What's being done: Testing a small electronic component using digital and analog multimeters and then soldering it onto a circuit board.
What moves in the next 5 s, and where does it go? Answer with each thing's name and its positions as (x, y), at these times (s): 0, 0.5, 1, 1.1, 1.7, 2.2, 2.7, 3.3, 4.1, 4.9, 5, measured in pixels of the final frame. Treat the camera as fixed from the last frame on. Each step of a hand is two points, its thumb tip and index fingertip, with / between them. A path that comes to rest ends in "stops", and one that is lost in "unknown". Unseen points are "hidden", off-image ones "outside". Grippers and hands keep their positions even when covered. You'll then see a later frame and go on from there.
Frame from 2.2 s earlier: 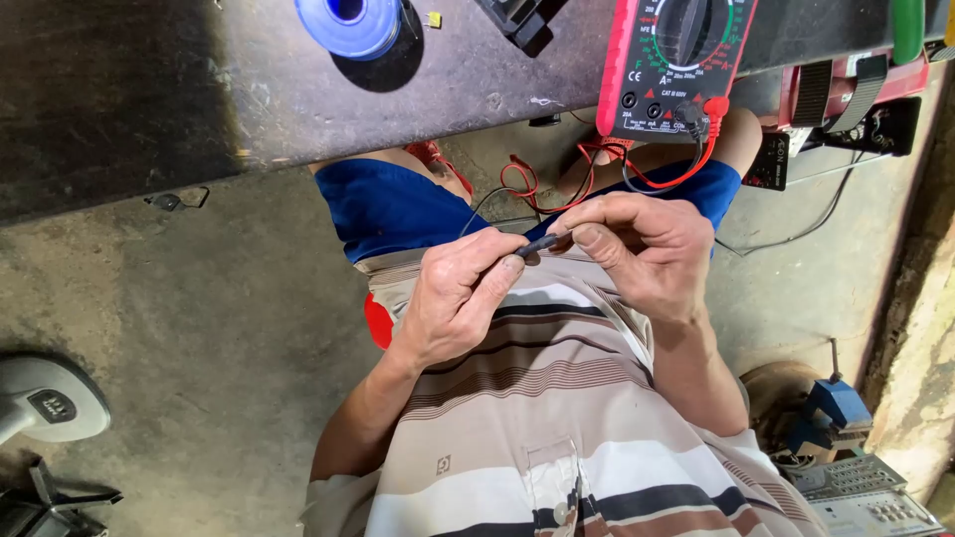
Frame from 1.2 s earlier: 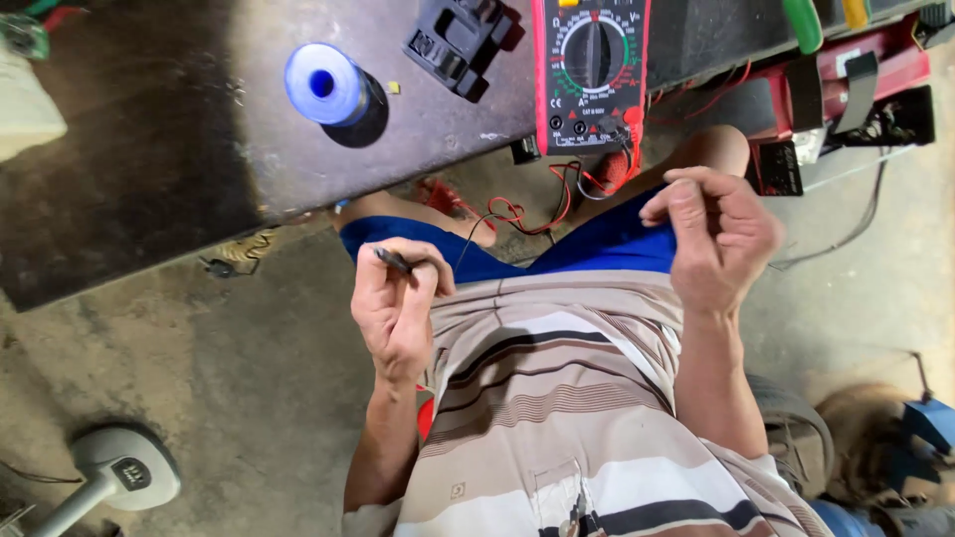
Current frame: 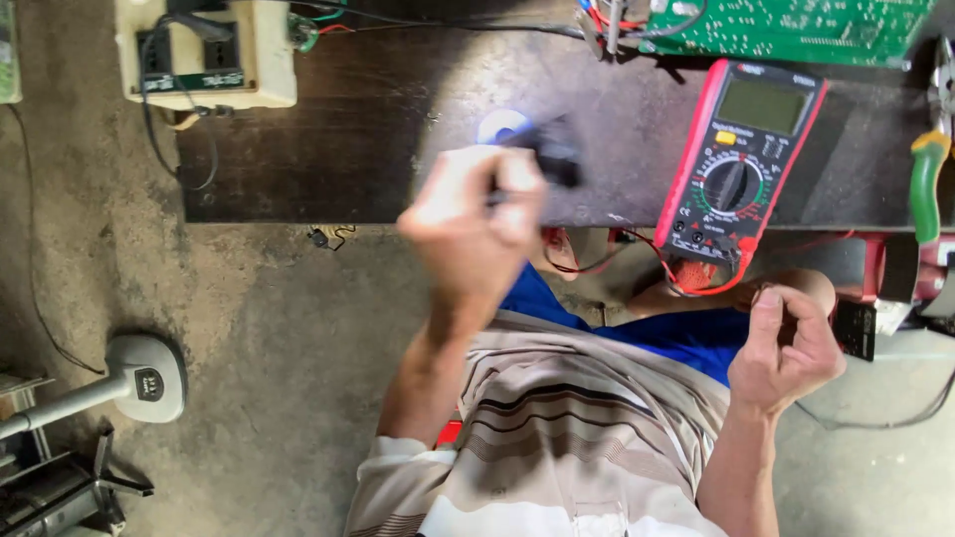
red and black digital multimeter: (737, 161) (737, 161) (737, 161) (737, 161) (737, 161) (737, 161) (737, 161) (650, 140) stops
black test probe: (500, 194) (316, 154) (490, 318) (486, 315) (514, 303) (381, 283) hidden hidden hidden hidden hidden
red test probe: hidden hidden hidden hidden (508, 288) (397, 306) (596, 276) (580, 259) (575, 254) stops
black plastic holder: (546, 152) (316, 84) stops
left hand: (505, 165)/(518, 166) (347, 121)/(334, 133) (476, 287)/(502, 292) (479, 286)/(503, 291) (510, 284)/(517, 287) (369, 267)/(385, 271) (634, 266)/(637, 231) (612, 238)/(596, 174) (614, 232)/(595, 173) stops
right hand: (774, 294)/(765, 292) (741, 264)/(737, 274) (633, 310)/(678, 258) (615, 284)/(651, 271) (595, 361)/(588, 399) (723, 295)/(703, 329) (769, 258)/(870, 215) (637, 183)/(666, 149) (658, 191)/(641, 161) (654, 172)/(638, 169) (651, 182)/(639, 171)

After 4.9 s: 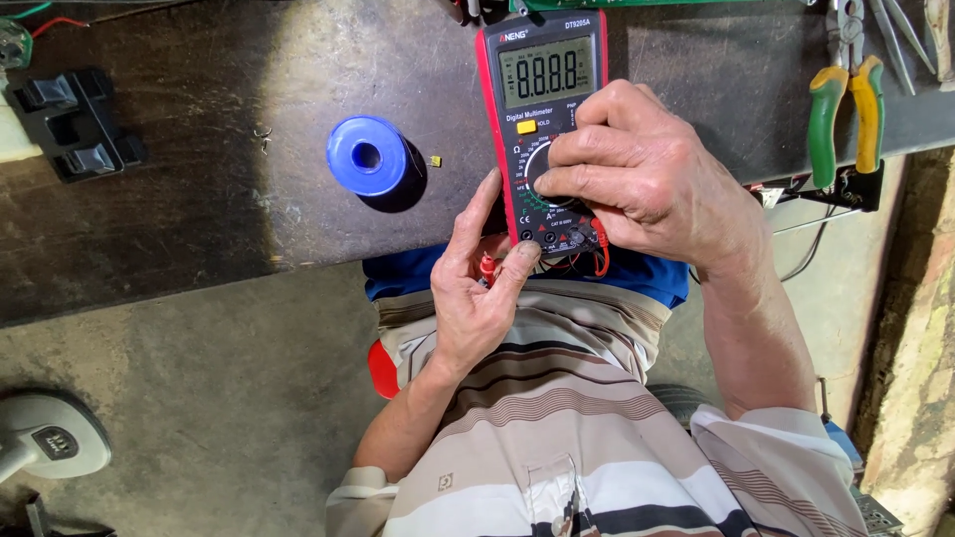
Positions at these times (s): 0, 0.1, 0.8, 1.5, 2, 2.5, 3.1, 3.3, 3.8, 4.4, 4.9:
black test probe: hidden hidden hidden hidden (571, 339) (612, 366) (614, 354) (682, 330) (645, 208) (636, 210) (636, 217)
red test probe: (488, 265) (488, 266) (435, 323) (536, 366) (556, 324) (582, 355) (622, 326) (689, 301) (660, 178) (645, 188) (646, 197)
blue solder wire spool: (369, 157) (369, 157) (369, 157) (369, 157) (369, 157) (369, 157) (369, 157) (369, 157) (301, 175) (294, 180) (294, 180)
left hand: (532, 246)/(492, 179) (532, 248)/(490, 178) (456, 294)/(454, 250) (520, 377)/(559, 314) (486, 353)/(509, 337) (527, 357)/(550, 337) (559, 326)/(573, 304) (473, 246)/(474, 219) (353, 182)/(336, 163) (439, 158)/(437, 172) (434, 150)/(440, 153)
right hand: (559, 186)/(540, 178) (557, 200)/(541, 180) (653, 293)/(672, 267) (569, 332)/(555, 301) (610, 338)/(598, 317) (612, 372)/(601, 340) (585, 325)/(562, 300) (663, 291)/(634, 280) (593, 172)/(594, 178) (576, 179)/(577, 167) (566, 187)/(574, 175)

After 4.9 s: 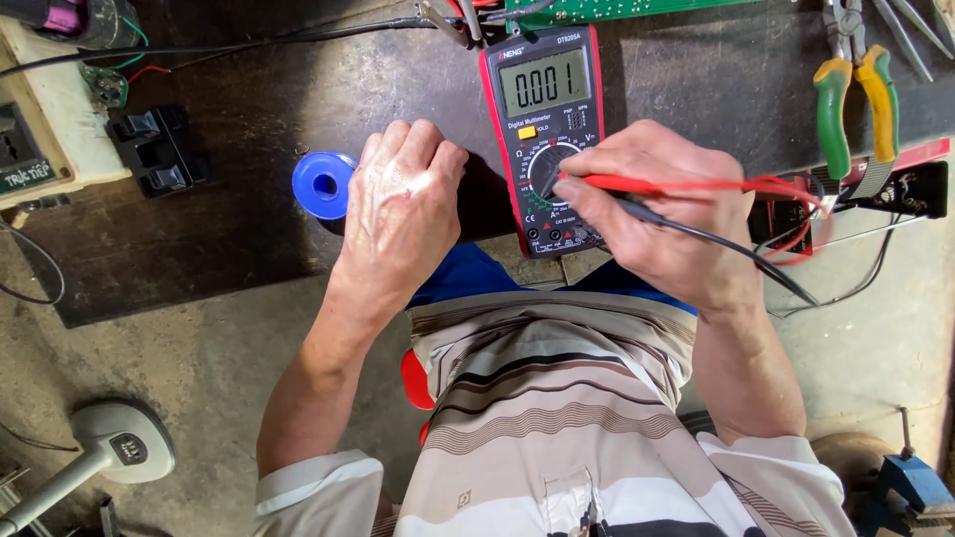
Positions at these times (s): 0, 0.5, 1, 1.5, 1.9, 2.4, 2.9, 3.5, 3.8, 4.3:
black test probe: (627, 204) (684, 266) (651, 301) (641, 300) (638, 302) (631, 311) (631, 314) (628, 317) (629, 316) (650, 306)
red test probe: (634, 185) (692, 239) (657, 280) (641, 277) (638, 280) (637, 287) (639, 292) (636, 293) (637, 292) (656, 282)
small yellow capacitor: hidden hidden (556, 296) (569, 305) (566, 309) (567, 319) (569, 327) (570, 331) (571, 329) (548, 295)
left hand: (449, 158)/(453, 161) (485, 233)/(490, 224) (547, 299)/(552, 282) (561, 309)/(541, 271) (560, 310)/(537, 274) (563, 323)/(536, 287) (565, 330)/(538, 292) (568, 334)/(542, 308) (567, 331)/(549, 316) (544, 299)/(553, 287)
right hand: (560, 180)/(567, 169) (681, 245)/(654, 232) (654, 268)/(634, 261) (640, 274)/(623, 278) (636, 276)/(619, 281) (628, 287)/(617, 297) (630, 295)/(613, 306) (638, 288)/(614, 301) (635, 286)/(614, 299) (667, 278)/(633, 288)

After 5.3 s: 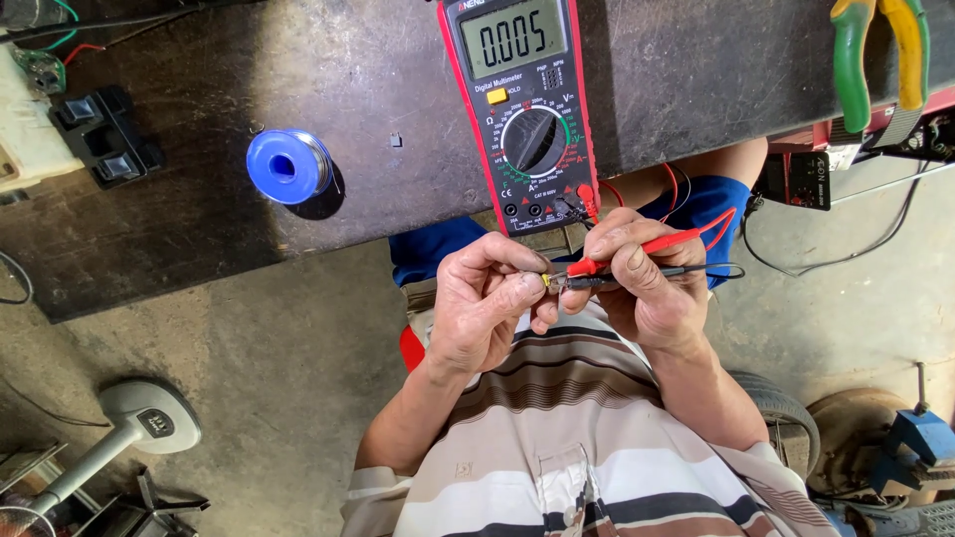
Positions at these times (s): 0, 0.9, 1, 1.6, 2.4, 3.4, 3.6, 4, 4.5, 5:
black test probe: (619, 277) (617, 283) (627, 281) (691, 278) (716, 289) (701, 284) (699, 280) (673, 279) (667, 276) (661, 275)
red test probe: (627, 254) (620, 259) (634, 257) (698, 253) (725, 267) (710, 259) (708, 258) (678, 257) (672, 253) (670, 252)
small yellow capacitor: (546, 279) (546, 291) (527, 276) hidden hidden hidden hidden (426, 165) hidden hidden
left hand: (535, 283)/(536, 267) (541, 296)/(537, 280) (527, 276)/(523, 268) (531, 140)/(517, 139) (529, 129)/(516, 125) (541, 146)/(524, 139) (425, 156)/(438, 156) (416, 182)/(415, 175) (427, 168)/(424, 175) (501, 279)/(501, 279)
right hand: (616, 261)/(601, 264) (636, 258)/(613, 264) (641, 255)/(614, 262) (709, 249)/(675, 247) (732, 264)/(701, 259) (714, 264)/(682, 267) (718, 257)/(682, 261) (682, 258)/(662, 250) (671, 257)/(650, 248) (667, 257)/(646, 248)

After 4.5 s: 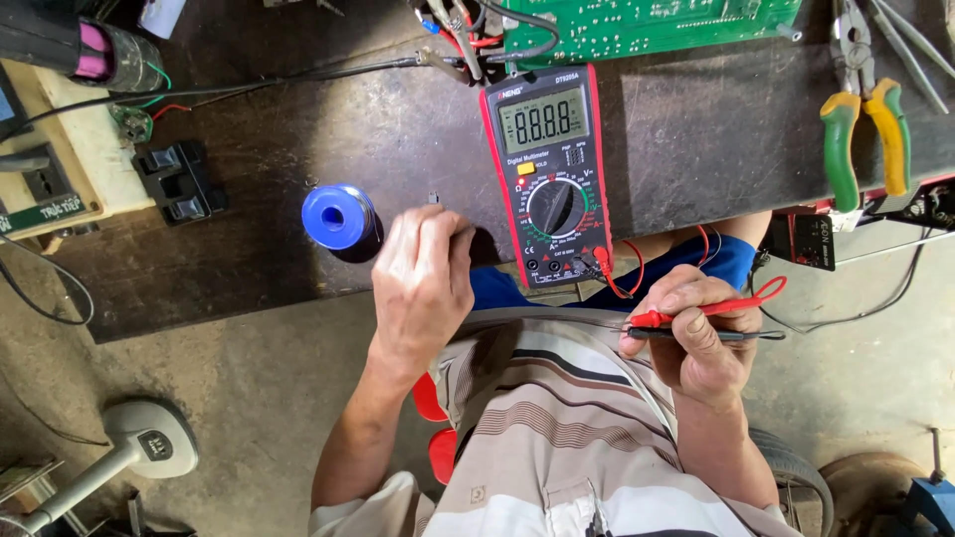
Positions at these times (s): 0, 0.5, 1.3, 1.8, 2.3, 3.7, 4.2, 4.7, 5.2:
black test probe: (679, 334) (673, 333) (648, 330) (646, 335) (648, 334) (646, 341) (640, 343) stops
red test probe: (683, 313) (681, 313) (653, 309) (652, 314) (656, 316) (652, 320) (646, 324) stops
small yellow capacitor: hidden hidden (574, 325) (580, 334) (583, 341) (538, 327) (568, 341) stops
left hand: (465, 225)/(461, 231) (525, 328)/(527, 328) (568, 327)/(556, 303) (572, 335)/(556, 308) (575, 339)/(559, 311) (538, 328)/(541, 317) (563, 348)/(558, 332) stops
right hand: (683, 317)/(664, 307) (679, 317)/(660, 308) (656, 313)/(636, 312) (619, 317)/(632, 322) (631, 323)/(633, 330) (660, 328)/(633, 328) (622, 329)/(621, 343) (627, 329)/(621, 331) (608, 321)/(616, 331)

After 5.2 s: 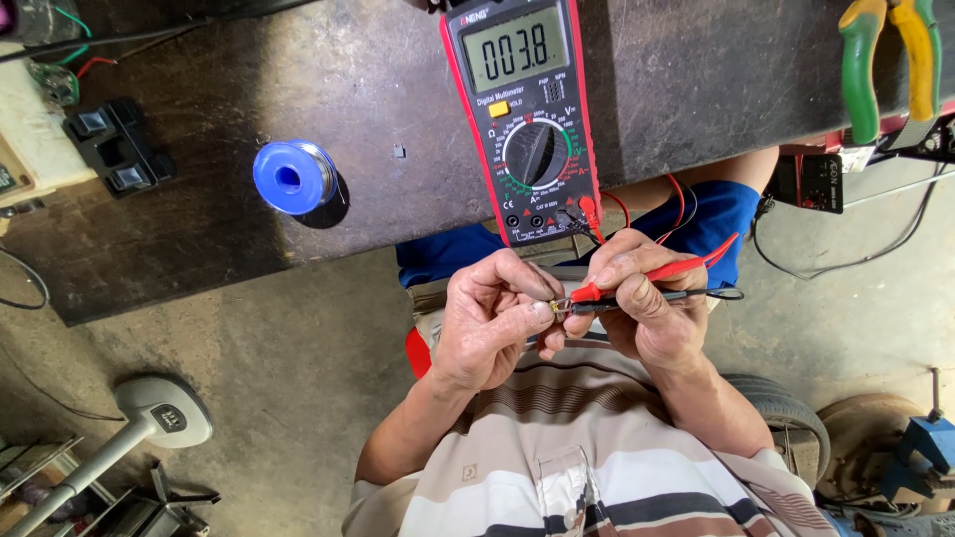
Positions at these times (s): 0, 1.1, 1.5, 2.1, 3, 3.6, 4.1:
black test probe: (624, 301) (643, 298) (651, 298) (631, 305) (620, 304) (618, 304) (641, 305)
red test probe: (630, 282) (649, 277) (658, 277) (638, 282) (627, 282) (625, 284) (645, 285)
small yellow capacitor: (555, 307) (484, 211) (455, 173) stops
small gray capacitor: (400, 152) (400, 152) (402, 144) (525, 293) (549, 304) (553, 309) (536, 298)
left hand: (549, 314)/(544, 296) (437, 187)/(449, 177) (395, 148)/(395, 147) (522, 299)/(516, 291) (543, 310)/(533, 291) (545, 314)/(534, 295) (532, 301)/(529, 294)
right hand: (593, 279)/(602, 289) (656, 282)/(627, 282) (668, 281)/(637, 279) (625, 294)/(610, 292) (595, 291)/(604, 291) (602, 299)/(608, 293) (655, 282)/(621, 290)

